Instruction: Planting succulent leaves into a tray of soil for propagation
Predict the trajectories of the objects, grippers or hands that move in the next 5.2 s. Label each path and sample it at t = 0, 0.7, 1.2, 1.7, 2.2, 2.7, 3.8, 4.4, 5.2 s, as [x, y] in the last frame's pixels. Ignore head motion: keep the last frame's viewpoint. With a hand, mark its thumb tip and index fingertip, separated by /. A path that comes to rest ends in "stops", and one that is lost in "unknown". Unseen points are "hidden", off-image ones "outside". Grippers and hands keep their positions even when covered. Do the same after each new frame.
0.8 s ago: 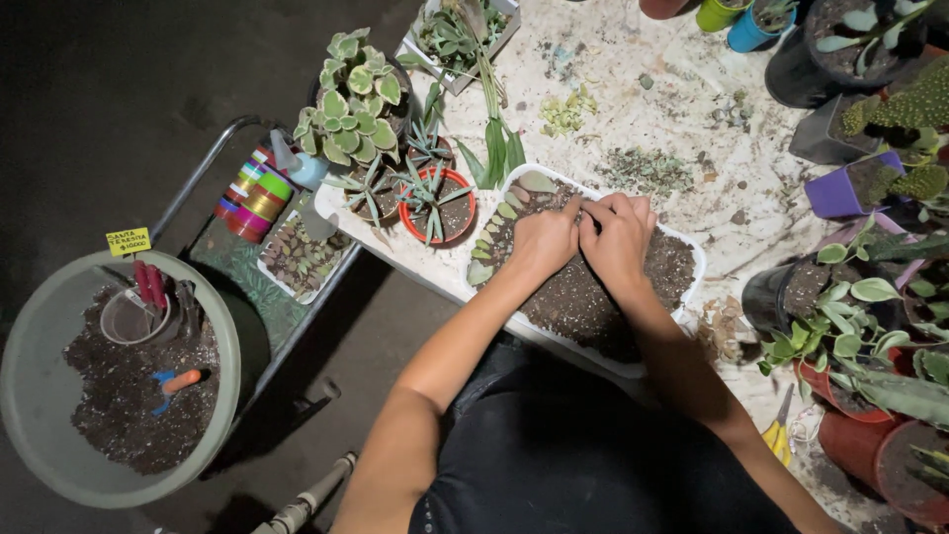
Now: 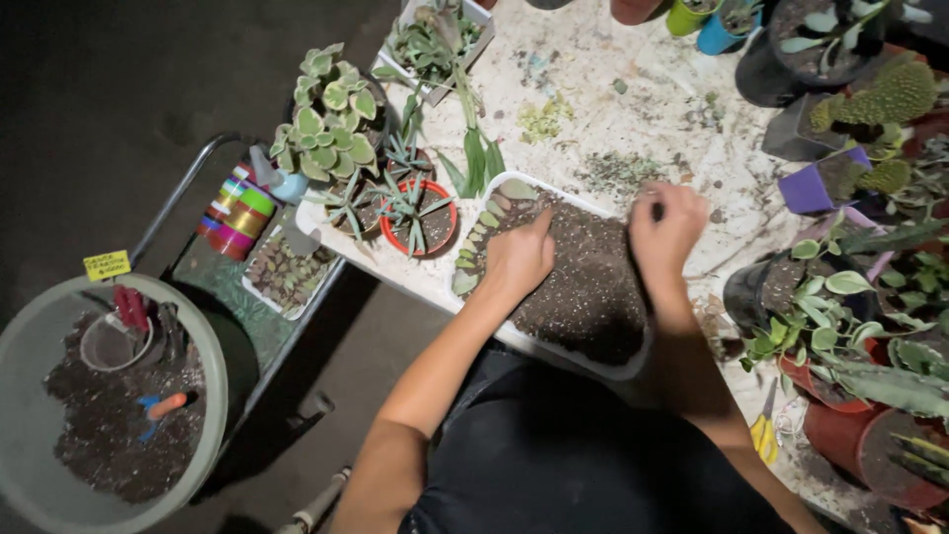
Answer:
small gray-green succulent leaf: hidden hidden [697, 160] [557, 206] [559, 203] [573, 207] [573, 216] [571, 217] [566, 210]
left hand: [547, 240]/[553, 219] [530, 259]/[536, 237] [515, 259]/[518, 234] [499, 265]/[506, 245] [495, 269]/[501, 247] [499, 270]/[504, 248] [559, 248]/[563, 227] [557, 246]/[562, 225] [549, 237]/[559, 216]
right hand: [647, 198]/[642, 188] [683, 171]/[683, 165] [705, 165]/[703, 161] [559, 216]/[562, 212] [559, 211]/[562, 208] [577, 209]/[579, 208] [581, 218]/[583, 215] [576, 225]/[582, 217] [569, 216]/[571, 206]

